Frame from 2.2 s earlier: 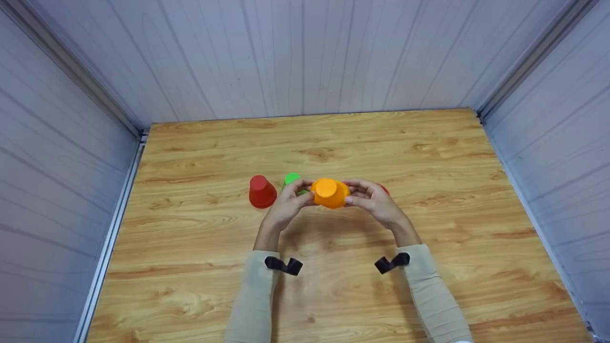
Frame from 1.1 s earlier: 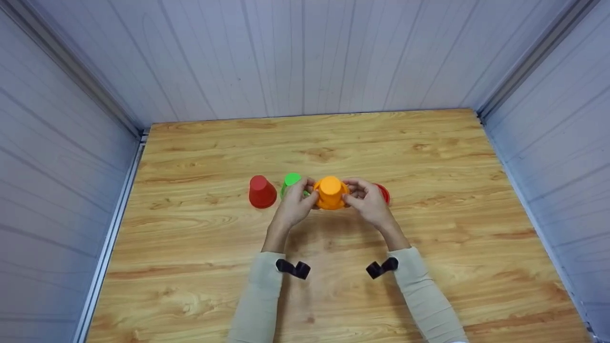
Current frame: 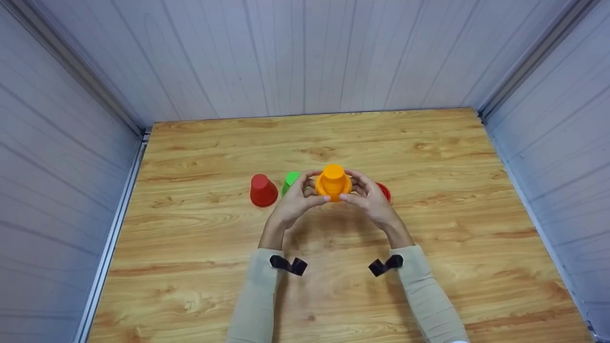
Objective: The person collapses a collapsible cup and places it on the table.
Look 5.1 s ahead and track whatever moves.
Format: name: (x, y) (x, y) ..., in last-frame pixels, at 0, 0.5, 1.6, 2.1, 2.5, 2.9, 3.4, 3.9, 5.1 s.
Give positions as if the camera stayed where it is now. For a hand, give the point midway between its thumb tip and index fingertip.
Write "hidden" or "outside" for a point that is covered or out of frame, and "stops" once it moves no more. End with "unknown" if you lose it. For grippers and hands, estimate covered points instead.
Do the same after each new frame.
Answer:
orange collapsible cup: (334, 183) (333, 182) (332, 183) (332, 184) (333, 185) (333, 187) (334, 192) (334, 195) (334, 198)

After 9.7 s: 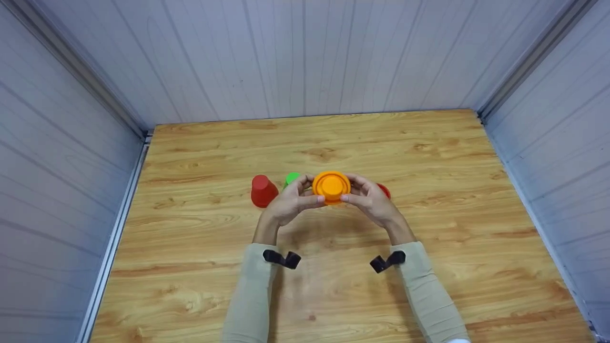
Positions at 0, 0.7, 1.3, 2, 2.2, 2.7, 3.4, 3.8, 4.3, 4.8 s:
left hand: (320, 188) (323, 187) (323, 187) (322, 186) (320, 186) (319, 187) (317, 184) (316, 182) (314, 179) (315, 175)

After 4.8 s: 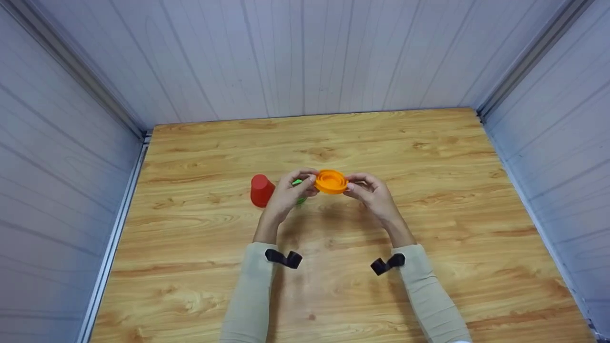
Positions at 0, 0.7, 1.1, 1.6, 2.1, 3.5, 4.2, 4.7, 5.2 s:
orange collapsible cup: (331, 182) (342, 185) (347, 188) (349, 197) (344, 206) (342, 213) stops
left hand: (314, 174) (325, 179) (330, 184) (332, 193) (329, 202) (327, 209) stops
right hand: (345, 180) (352, 180) (358, 183) (360, 191) (355, 200) (352, 208) stops

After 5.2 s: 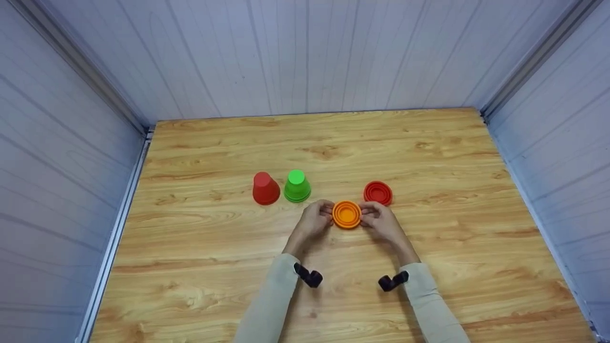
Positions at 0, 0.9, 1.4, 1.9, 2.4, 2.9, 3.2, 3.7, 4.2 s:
green collapsible cup: (297, 186) (297, 186) (298, 185) (299, 186) (311, 189) (325, 193) (335, 195) (343, 199) (343, 196)
left hand: (329, 211) (294, 188) (294, 180) (293, 178) (304, 180) (318, 184) (328, 186) (337, 189) (339, 188)
right hand: (357, 210) (360, 206) (364, 203) (366, 201) (367, 198) (362, 196) (358, 195) stops

